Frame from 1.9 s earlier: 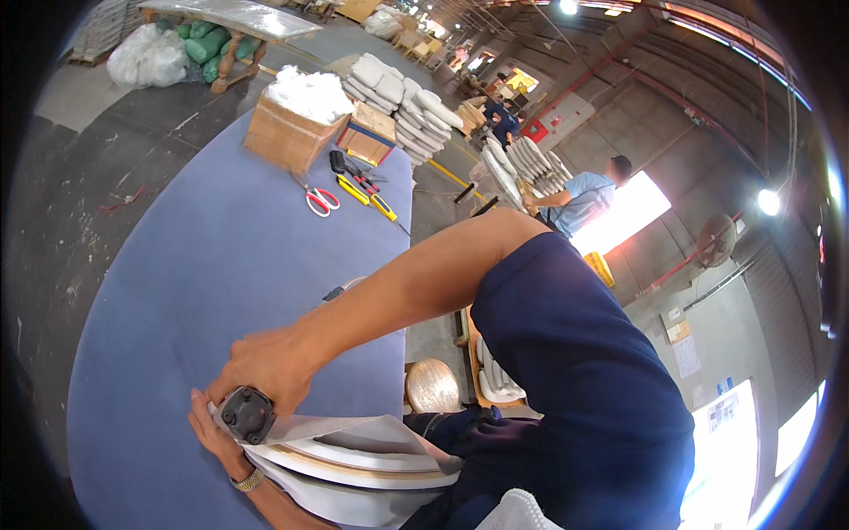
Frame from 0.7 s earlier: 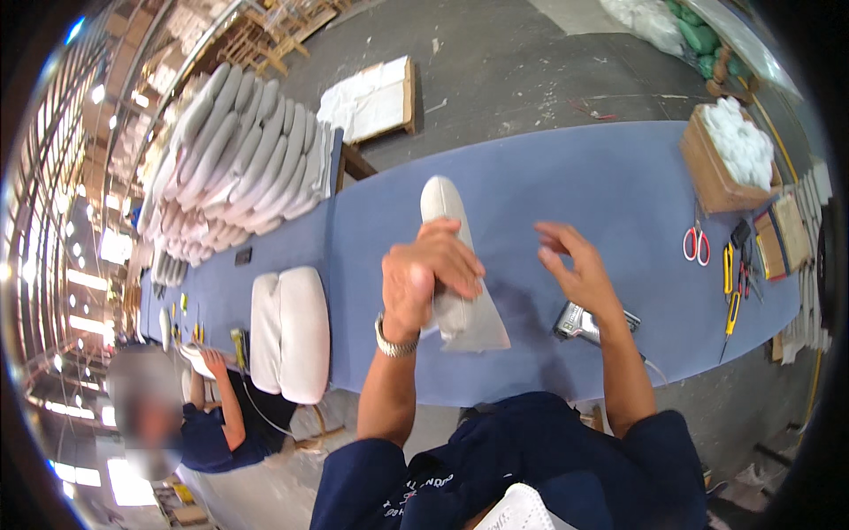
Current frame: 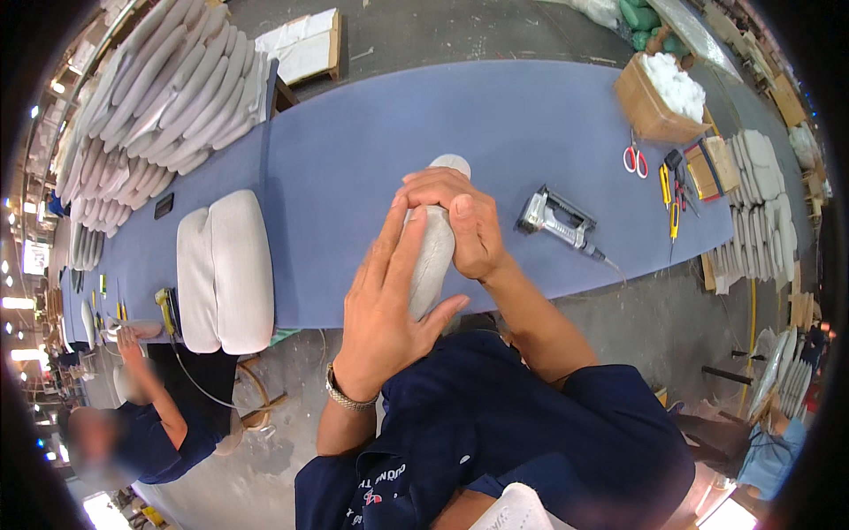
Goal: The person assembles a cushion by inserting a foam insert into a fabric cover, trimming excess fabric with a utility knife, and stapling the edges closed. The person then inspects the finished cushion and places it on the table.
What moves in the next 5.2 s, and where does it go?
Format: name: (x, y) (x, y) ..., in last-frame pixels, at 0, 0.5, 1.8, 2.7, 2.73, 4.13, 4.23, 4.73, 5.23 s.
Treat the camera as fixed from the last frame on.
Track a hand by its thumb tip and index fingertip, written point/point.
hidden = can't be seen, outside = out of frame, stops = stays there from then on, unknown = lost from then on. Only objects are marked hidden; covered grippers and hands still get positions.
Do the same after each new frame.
light grey fabric-covered cushion: (432, 241) (381, 302) (449, 282) (461, 295) (463, 295) (446, 292) (446, 291) (447, 298) (452, 302)
left hand: (458, 294)/(421, 218) (361, 365)/(334, 329) (407, 369)/(378, 338) (416, 280)/(403, 284) (419, 281)/(406, 284) (400, 268)/(396, 282) (400, 266)/(395, 280) (400, 269)/(395, 283) (390, 291)/(374, 299)
right hand: (455, 195)/(411, 203) (451, 199)/(436, 208) (520, 209)/(513, 211) (464, 243)/(464, 237) (466, 244)/(466, 238) (418, 262)/(429, 252) (434, 254)/(445, 245) (433, 247)/(446, 244) (439, 238)/(450, 241)

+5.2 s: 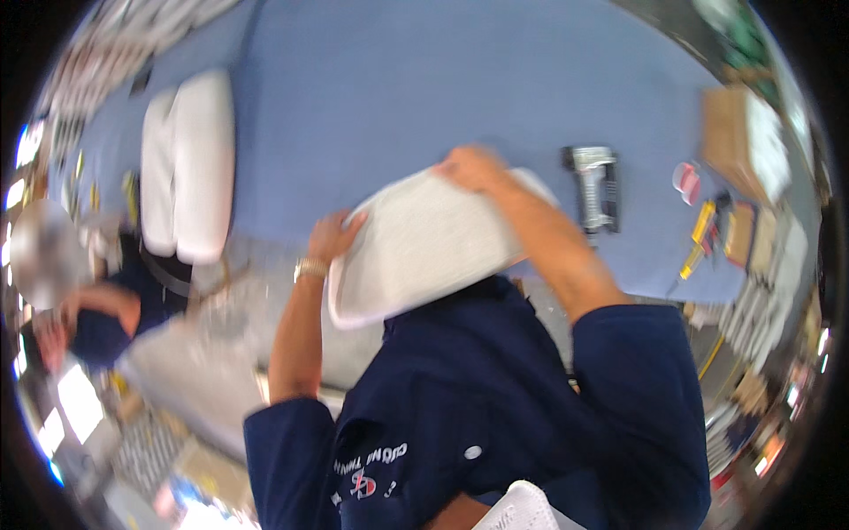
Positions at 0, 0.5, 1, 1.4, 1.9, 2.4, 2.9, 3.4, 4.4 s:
light grey fabric-covered cushion: (431, 245) (430, 247) (437, 233) (438, 227) (444, 206) (448, 204) (425, 205) (438, 217) (517, 261)
left hand: (365, 216)/(347, 215) (361, 216)/(358, 232) (357, 209)/(354, 223) (350, 209)/(341, 220) (472, 200)/(457, 163) (514, 184)/(487, 146) (513, 187)/(478, 160) (512, 216)/(498, 166) (520, 313)/(456, 175)
right hand: (437, 171)/(450, 175) (442, 171)/(469, 179) (443, 155)/(461, 152) (569, 171)/(540, 174) (537, 132)/(506, 140) (510, 170)/(498, 150) (500, 133)/(504, 159) (544, 141)/(504, 153) (470, 317)/(557, 268)

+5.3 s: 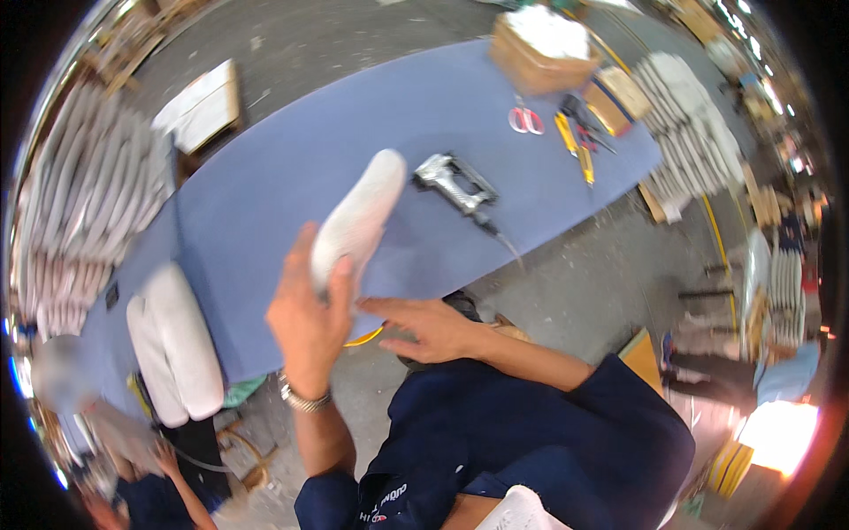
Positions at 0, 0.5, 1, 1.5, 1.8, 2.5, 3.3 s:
light grey fabric-covered cushion: (356, 225) (340, 150) (307, 157) (300, 189) (302, 190) (322, 203) (268, 196)
yellow and blue screwdriver: (586, 168) (586, 168) (567, 190) (558, 68) (493, 131) (345, 85) (516, 205)
left hand: (342, 261)/(308, 225) (281, 131)/(272, 119) (293, 171)/(262, 156) (308, 213)/(271, 187) (328, 201)/(289, 175) (351, 229)/(322, 180) (235, 176)/(220, 165)
right hand: (388, 348)/(362, 304) (536, 179)/(540, 165) (564, 184)/(568, 178) (573, 75)/(566, 65) (510, 100)/(489, 96) (359, 64)/(340, 66) (508, 202)/(518, 202)

